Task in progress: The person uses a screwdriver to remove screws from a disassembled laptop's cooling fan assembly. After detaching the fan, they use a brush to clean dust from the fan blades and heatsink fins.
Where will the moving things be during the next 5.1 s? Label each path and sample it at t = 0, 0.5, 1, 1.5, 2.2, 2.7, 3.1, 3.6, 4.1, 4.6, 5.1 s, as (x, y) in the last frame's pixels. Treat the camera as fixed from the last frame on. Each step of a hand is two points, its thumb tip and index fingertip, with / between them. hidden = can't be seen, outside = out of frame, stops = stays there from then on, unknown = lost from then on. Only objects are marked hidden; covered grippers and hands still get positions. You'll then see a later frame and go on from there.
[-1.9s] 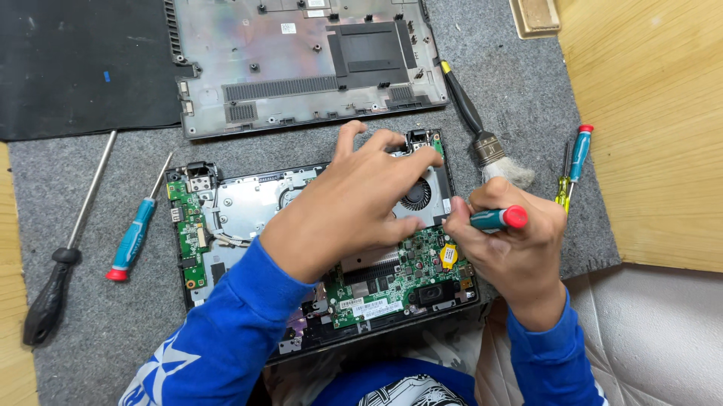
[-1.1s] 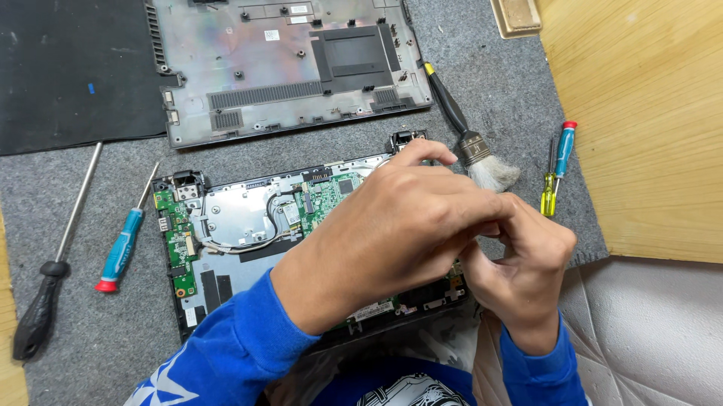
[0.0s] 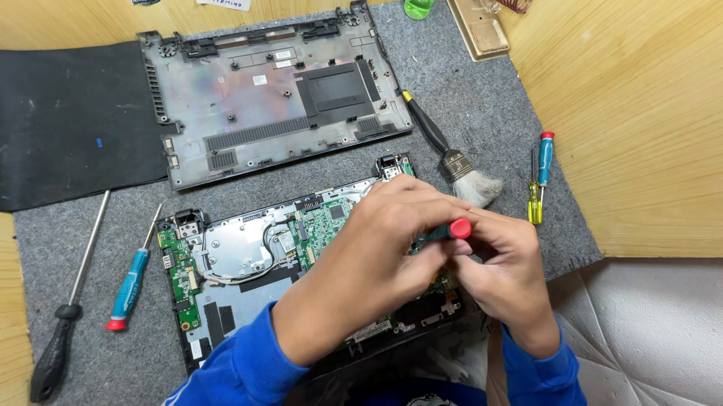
teal precision screwdriver with red cap: (443, 232) (435, 228) (455, 226) (442, 229) (444, 223) (458, 224) (452, 228) (453, 230) (466, 224) (449, 218) (450, 222)
left hand: (445, 249)/(465, 238) (428, 243)/(468, 211) (462, 250)/(481, 221) (460, 243)/(488, 221) (451, 242)/(464, 231) (453, 240)/(484, 213) (478, 247)/(433, 232) (451, 247)/(458, 236) (447, 235)/(484, 231) (475, 239)/(454, 209) (458, 235)/(479, 222)
right hand: (450, 238)/(454, 251) (433, 237)/(433, 230) (443, 244)/(427, 236) (443, 241)/(431, 235) (431, 237)/(412, 217) (441, 239)/(424, 226) (448, 234)/(449, 237) (448, 241)/(440, 225) (454, 239)/(461, 250) (454, 238)/(436, 227) (454, 238)/(446, 211)

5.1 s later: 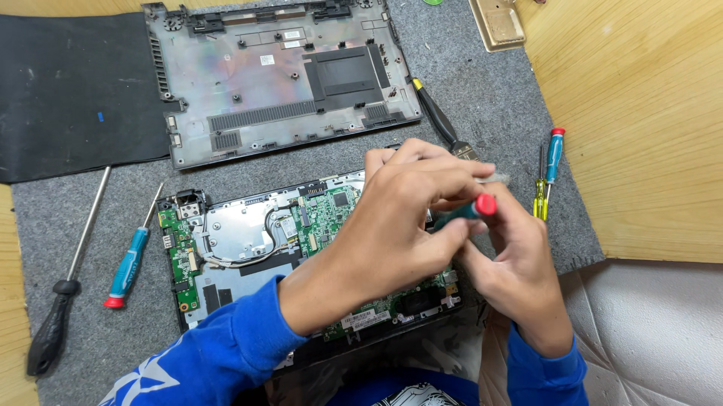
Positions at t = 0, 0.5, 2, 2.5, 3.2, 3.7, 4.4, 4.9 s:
teal precision screwdriver with red cap: (458, 215) (459, 218) (535, 228) (553, 244) (598, 243) (463, 236) (413, 229) (408, 233)
left hand: (465, 228)/(488, 216) (471, 235)/(505, 199) (454, 250)/(460, 233) (473, 266)/(485, 235) (453, 249)/(449, 239) (364, 206)/(381, 195) (380, 213)/(398, 191) (418, 242)/(418, 224)
right hand: (459, 231)/(453, 204) (465, 230)/(452, 220) (535, 230)/(535, 221) (553, 240)/(548, 238) (598, 245)/(596, 239) (451, 238)/(459, 224) (403, 235)/(399, 226) (420, 243)/(419, 243)

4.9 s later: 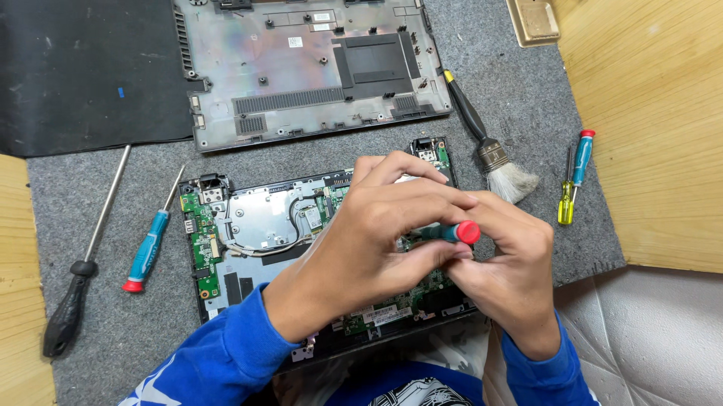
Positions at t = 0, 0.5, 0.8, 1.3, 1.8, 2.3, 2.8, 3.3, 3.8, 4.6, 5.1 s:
teal precision screwdriver with red cap: (445, 233) (440, 226) (435, 237) (444, 229) (434, 229) (430, 231) (436, 224) (447, 222) (451, 216) (446, 220) (490, 218)
left hand: (458, 244)/(461, 225) (470, 244)/(445, 223) (448, 247)/(449, 243) (450, 241)/(473, 227) (440, 239)/(476, 216) (464, 242)/(454, 233) (463, 238)/(450, 228) (444, 237)/(497, 198) (456, 234)/(487, 188) (478, 231)/(480, 189) (444, 204)/(453, 180)
right hand: (453, 244)/(453, 244) (451, 239)/(437, 239) (438, 238)/(439, 233) (443, 238)/(448, 234) (448, 236)/(445, 234) (450, 234)/(439, 213) (441, 240)/(445, 233) (447, 233)/(439, 220) (446, 229)/(432, 216) (440, 231)/(437, 220) (464, 225)/(474, 200)

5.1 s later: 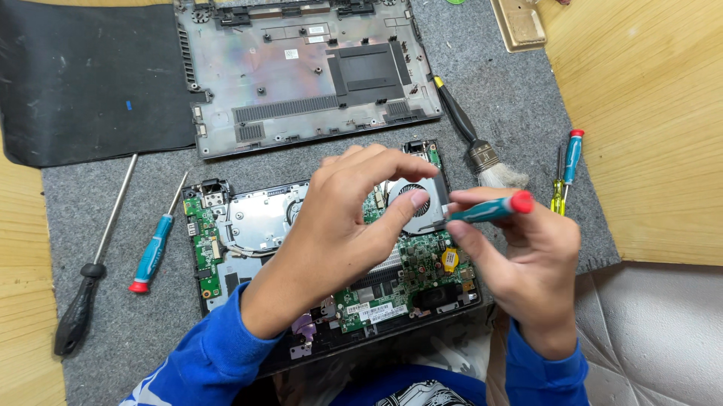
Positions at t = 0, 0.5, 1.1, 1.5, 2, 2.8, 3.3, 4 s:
teal precision screwdriver with red cap: (477, 214) (586, 226) (633, 240) (619, 241) (622, 251) (590, 251) (531, 248) (547, 257)
left hand: (429, 200)/(438, 178) (472, 244)/(466, 244) (469, 237)/(476, 241) (482, 244)/(480, 240) (504, 238)/(510, 232) (490, 229)/(502, 224) (475, 254)/(481, 243) (484, 212)/(493, 219)
right hand: (453, 222)/(461, 198) (563, 230)/(578, 207) (617, 240)/(630, 225) (602, 242)/(606, 226) (605, 249)/(605, 236) (577, 254)/(578, 244) (506, 242)/(511, 241) (520, 241)/(520, 236)

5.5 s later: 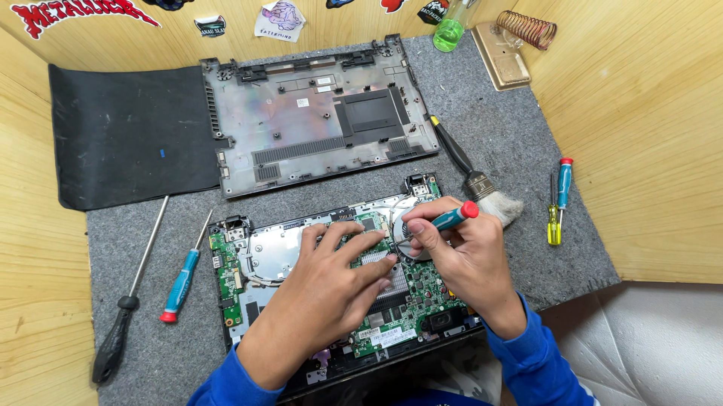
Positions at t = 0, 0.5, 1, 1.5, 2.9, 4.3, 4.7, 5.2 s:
teal precision screwdriver with red cap: (438, 224) (463, 214) (434, 169) (458, 164) hidden (445, 168) (453, 169) (441, 172)
left hand: (388, 282)/(393, 264) (386, 281)/(394, 263) (406, 267)/(410, 252) (410, 224)/(416, 204) (450, 188)/(497, 170) (465, 174)/(460, 158) (447, 173)/(486, 136) (470, 178)/(464, 153)
right hand: (412, 222)/(407, 224) (435, 207)/(427, 204) (408, 171)/(403, 163) (432, 159)/(427, 159) (447, 198)/(439, 188) (446, 182)/(448, 170) (441, 186)/(450, 193) (444, 185)/(451, 182)

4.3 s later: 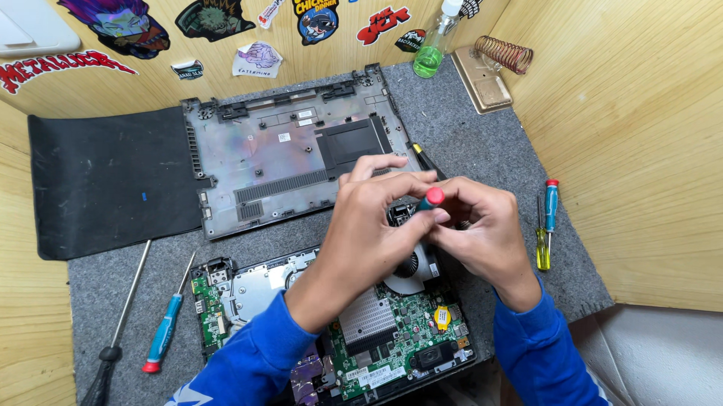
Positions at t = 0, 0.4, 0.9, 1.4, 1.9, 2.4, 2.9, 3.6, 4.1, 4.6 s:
teal precision screwdriver with red cap: (424, 208) (431, 210) (419, 213) (427, 220) (417, 213) (419, 209) (421, 212) (422, 204) (422, 204) (498, 194)
left hand: (442, 216)/(437, 199) (423, 217)/(459, 180) (445, 224)/(438, 199) (449, 228)/(438, 218) (442, 225)/(448, 205) (413, 219)/(441, 202) (434, 221)/(453, 185) (427, 215)/(442, 195) (438, 216)/(440, 188) (447, 222)/(457, 200)
right hand: (427, 218)/(428, 208) (423, 223)/(432, 230) (424, 223)/(431, 221) (417, 227)/(414, 215) (420, 224)/(412, 201) (411, 227)/(408, 211) (411, 224)/(410, 224) (411, 224)/(419, 226) (416, 222)/(421, 219) (488, 203)/(491, 186)

